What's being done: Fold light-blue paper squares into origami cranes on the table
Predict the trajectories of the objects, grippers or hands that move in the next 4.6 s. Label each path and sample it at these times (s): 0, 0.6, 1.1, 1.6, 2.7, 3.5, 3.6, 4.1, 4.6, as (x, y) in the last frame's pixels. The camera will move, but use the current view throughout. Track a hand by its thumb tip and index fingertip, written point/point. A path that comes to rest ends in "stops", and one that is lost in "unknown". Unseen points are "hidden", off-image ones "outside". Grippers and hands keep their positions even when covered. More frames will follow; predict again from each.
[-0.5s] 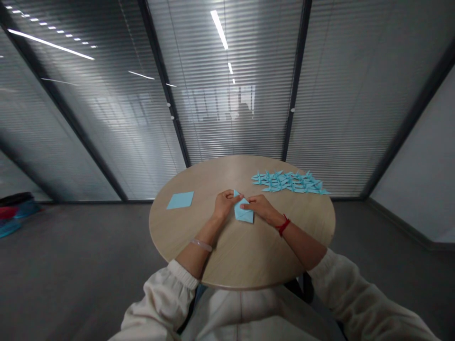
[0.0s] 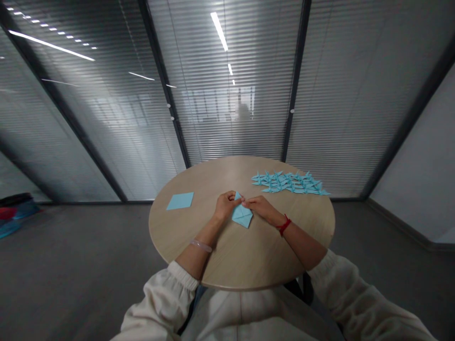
light-blue origami paper: (242, 213) (241, 210) (239, 207) (240, 202) (239, 200) (241, 204) (242, 204) (244, 196) (238, 195)
left hand: (247, 201)/(241, 200) (244, 196)/(239, 197) (240, 193)/(236, 194) (239, 193)/(236, 188) (240, 196)/(233, 184) (237, 200)/(234, 187) (237, 200)/(235, 187) (238, 194)/(238, 192) (232, 189)/(228, 185)
right hand: (242, 204)/(247, 212) (243, 203)/(246, 210) (243, 202)/(243, 207) (247, 197)/(245, 200) (241, 208)/(239, 193) (247, 195)/(252, 203) (247, 195)/(252, 202) (255, 188)/(250, 193) (249, 193)/(249, 196)

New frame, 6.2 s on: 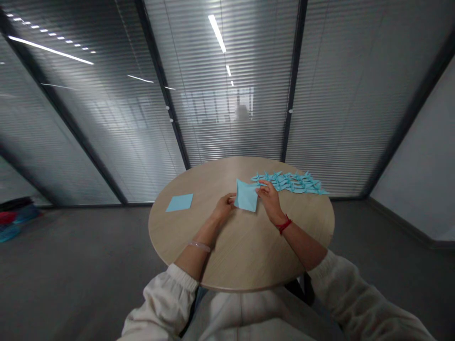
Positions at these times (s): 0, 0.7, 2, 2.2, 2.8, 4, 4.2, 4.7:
light-blue origami paper: (247, 196) (248, 212) (246, 203) (244, 203) (241, 200) (243, 202) (242, 201) (246, 205)
left hand: (242, 202)/(240, 198) (246, 203)/(245, 199) (244, 203)/(241, 189) (241, 201)/(241, 190) (238, 197)/(242, 194) (240, 193)/(241, 190) (237, 191)/(237, 192) (243, 198)/(245, 193)
right hand: (256, 190)/(258, 183) (249, 196)/(248, 187) (249, 194)/(248, 192) (247, 197)/(246, 194) (244, 198)/(243, 195) (246, 196)/(244, 191) (249, 194)/(247, 190) (248, 195)/(244, 194)

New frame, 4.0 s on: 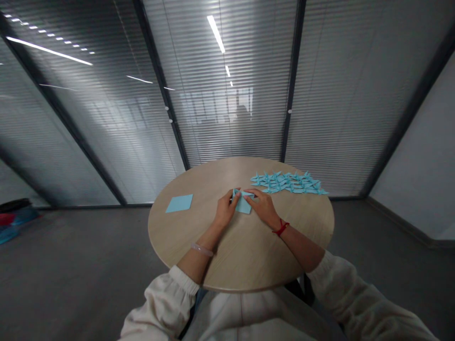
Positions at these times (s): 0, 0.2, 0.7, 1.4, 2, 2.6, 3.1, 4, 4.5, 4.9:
light-blue origami paper: (243, 203) (242, 202) (246, 205) (247, 206) (247, 211) (242, 209) (247, 202) (243, 198) stops
left hand: (239, 194)/(241, 191) (237, 192)/(237, 193) (243, 198)/(245, 193) (245, 199)/(247, 196) (243, 196)/(247, 197) (237, 191)/(240, 192) (247, 202)/(244, 191) (237, 201)/(242, 190) stops

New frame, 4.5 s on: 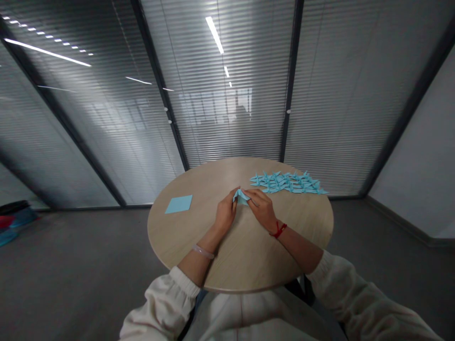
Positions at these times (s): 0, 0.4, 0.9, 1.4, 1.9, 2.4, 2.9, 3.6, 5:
light-blue origami paper: (241, 196) (241, 196) (242, 197) (242, 198) (246, 207) (245, 206) (249, 204) (251, 202) (248, 205)
left hand: (236, 200)/(240, 188) (237, 201)/(241, 189) (237, 202)/(241, 188) (238, 196)/(243, 193) (244, 202)/(247, 201) (245, 204)/(249, 200) (243, 198)/(243, 194) (245, 201)/(246, 194) (241, 196)/(243, 197)
right hand: (249, 198)/(240, 191) (248, 199)/(239, 192) (247, 199)/(239, 192) (253, 194)/(244, 188) (246, 198)/(240, 195) (247, 195)/(244, 196) (250, 192)/(248, 194) (251, 191)/(250, 194) (247, 194)/(246, 197)

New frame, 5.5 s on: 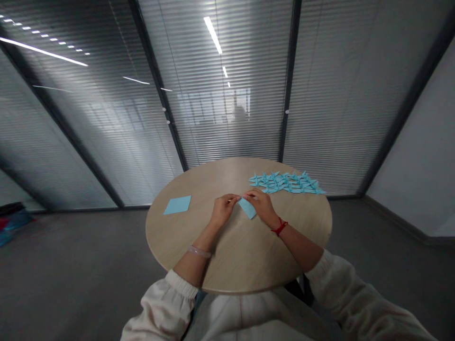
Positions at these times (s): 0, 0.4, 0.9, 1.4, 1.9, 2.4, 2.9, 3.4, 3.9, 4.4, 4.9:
light-blue origami paper: (247, 207) (245, 208) (243, 203) (235, 193) (243, 191) (245, 206) (242, 200) (241, 199) (240, 207) (239, 208) (242, 202)
left hand: (240, 197)/(243, 199) (240, 198)/(239, 199) (234, 194)/(233, 196) (224, 188)/(224, 190) (232, 192)/(231, 191) (238, 196)/(236, 185) (236, 196)/(237, 186) (236, 196)/(239, 193) (239, 198)/(240, 199) (238, 196)/(238, 195) (241, 200)/(240, 193)
right hand: (244, 195)/(243, 199) (245, 196)/(244, 199) (247, 194)/(247, 196) (247, 194)/(244, 189) (253, 191)/(253, 187) (248, 195)/(245, 191) (249, 195)/(245, 189) (247, 195)/(245, 194) (246, 198)/(244, 199) (247, 197)/(245, 198) (243, 200)/(244, 198)

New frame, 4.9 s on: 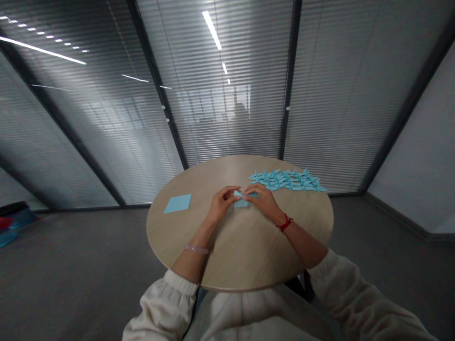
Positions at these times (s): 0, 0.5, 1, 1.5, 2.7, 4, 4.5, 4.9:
light-blue origami paper: (242, 200) (242, 193) (244, 192) (245, 191) (240, 203) (241, 200) (238, 198) (241, 201)
right hand: (243, 198)/(244, 196) (245, 196)/(244, 190) (247, 196)/(244, 195) (246, 196)/(245, 197) (248, 198)/(246, 190) (247, 193)/(248, 188) (246, 193)/(248, 192) (247, 193)/(249, 192)

